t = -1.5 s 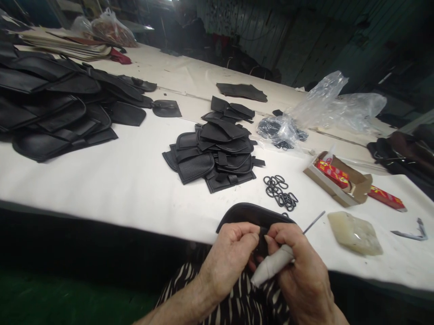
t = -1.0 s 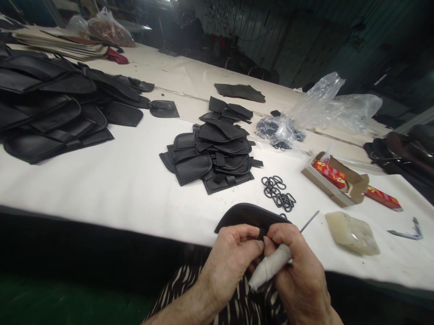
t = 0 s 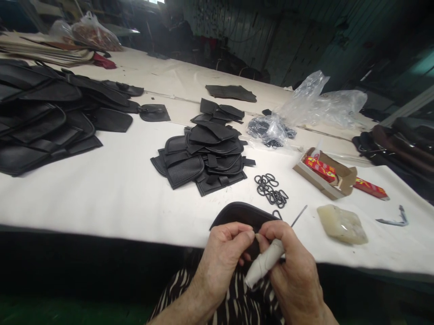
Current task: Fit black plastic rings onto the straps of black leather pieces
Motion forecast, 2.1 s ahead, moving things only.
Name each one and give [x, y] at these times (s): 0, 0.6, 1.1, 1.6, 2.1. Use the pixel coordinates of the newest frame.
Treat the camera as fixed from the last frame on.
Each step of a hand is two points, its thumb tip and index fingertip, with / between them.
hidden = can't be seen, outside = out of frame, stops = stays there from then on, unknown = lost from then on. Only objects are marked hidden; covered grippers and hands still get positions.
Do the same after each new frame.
awl with white wrapped handle: [269, 259] [279, 301] [282, 297] [284, 305] [292, 313]
black leather piece with strap: [243, 218] [259, 233] [257, 241] [257, 250] [255, 247]
left hand: [254, 231]/[258, 238] [248, 236]/[250, 241] [260, 254]/[254, 251] [275, 263]/[278, 262] [254, 250]/[253, 285]
right hand: [264, 239]/[261, 242] [271, 266]/[273, 274] [270, 260]/[277, 275] [269, 267]/[280, 284] [276, 271]/[285, 291]

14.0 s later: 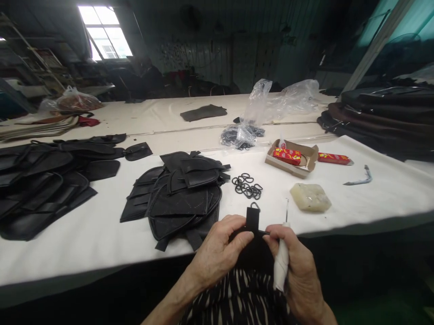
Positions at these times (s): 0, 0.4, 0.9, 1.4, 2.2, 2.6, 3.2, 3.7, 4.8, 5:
awl with white wrapped handle: [282, 258] [277, 232] [257, 224] [269, 226] [256, 238] [259, 247] [263, 232] [259, 230] [263, 278] [268, 262]
black leather piece with strap: [256, 250] [250, 236] [244, 240] [249, 243] [243, 243] [244, 246] [247, 245] [246, 247] [242, 224] [242, 226]
black plastic D-ring: [255, 206] [255, 206] [251, 205] [254, 206] [242, 213] [243, 219] [242, 220] [239, 220] hidden hidden
left hand: [249, 232]/[256, 235] [235, 220]/[243, 221] [236, 215]/[238, 227] [243, 220]/[244, 232] [244, 221]/[249, 226] [245, 220]/[246, 216] [244, 221]/[248, 220] [243, 221]/[246, 218] [246, 224]/[253, 231] [247, 227]/[259, 236]
right hand: [269, 240]/[266, 236] [266, 217]/[265, 213] [259, 211]/[252, 216] [267, 211]/[260, 205] [254, 226]/[247, 226] [255, 232]/[247, 230] [249, 218]/[256, 219] [247, 218]/[255, 222] [257, 252]/[251, 261] [255, 241]/[258, 246]

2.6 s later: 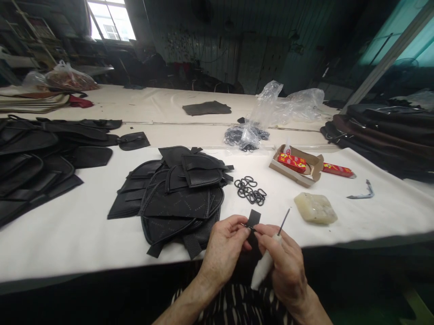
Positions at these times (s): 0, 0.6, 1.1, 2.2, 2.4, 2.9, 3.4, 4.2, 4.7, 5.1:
awl with white wrapped handle: [267, 261] [273, 245] [268, 242] [274, 300] [276, 280] [271, 275] [271, 275] [269, 273] [294, 267] [284, 253]
black leather piece with strap: [250, 258] [254, 257] [252, 260] [248, 233] [248, 236] [247, 241] [247, 241] [245, 242] [251, 242] [249, 240]
left hand: [251, 229]/[251, 223] [250, 230]/[254, 228] [249, 230]/[251, 226] [252, 233]/[259, 241] [254, 237]/[267, 248] [243, 248]/[244, 245] [255, 245]/[259, 253] [254, 249]/[262, 258] [253, 243]/[264, 251] [252, 241]/[259, 252]
right hand: [262, 243]/[253, 241] [257, 227]/[264, 229] [255, 227]/[263, 232] [265, 267]/[259, 278] [262, 254]/[265, 259] [259, 253]/[264, 263] [259, 252]/[264, 262] [258, 250]/[266, 265] [281, 248]/[289, 248] [272, 229]/[278, 236]

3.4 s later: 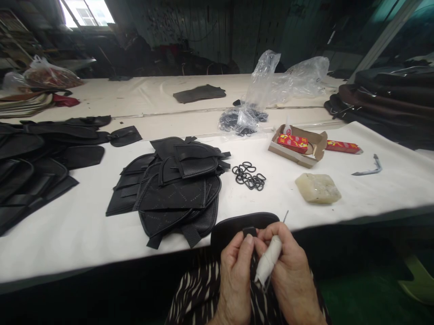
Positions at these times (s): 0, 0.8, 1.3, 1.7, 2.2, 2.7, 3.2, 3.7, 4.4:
awl with white wrapped handle: [269, 258] [268, 257] [293, 250] [282, 237] [283, 244] [292, 278] [266, 286] [264, 285] [281, 282]
black leather piece with strap: [244, 227] [243, 228] [249, 229] [246, 226] [247, 228] [250, 225] [251, 223] [253, 222] [256, 222]
left hand: [252, 231]/[257, 238] [252, 234]/[261, 243] [250, 229]/[262, 236] [249, 227]/[257, 237] [247, 228]/[254, 241] [250, 229]/[257, 237] [249, 231]/[251, 241] [250, 230]/[249, 241] [253, 229]/[252, 238]
right hand: [257, 237]/[263, 246] [256, 236]/[264, 249] [279, 232]/[288, 232] [269, 214]/[276, 221] [270, 222]/[273, 226] [277, 242]/[279, 250] [262, 254]/[253, 250] [261, 253]/[257, 256] [265, 259]/[273, 265]

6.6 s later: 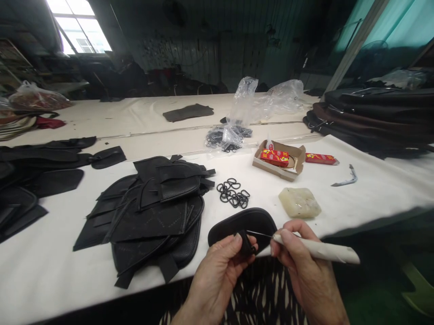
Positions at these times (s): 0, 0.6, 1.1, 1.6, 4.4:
awl with white wrapped handle: [313, 248] [301, 247] [313, 251] [288, 297] hidden
black leather piece with strap: [243, 229] [241, 228] [240, 229] [240, 230] [176, 180]
left hand: [242, 235]/[250, 238] [241, 235]/[252, 239] [239, 233]/[245, 240] [238, 234]/[243, 241] [200, 176]/[199, 170]
right hand: [283, 229]/[283, 240] [272, 232]/[274, 244] [277, 241]/[286, 250] [262, 254]/[258, 247] unknown

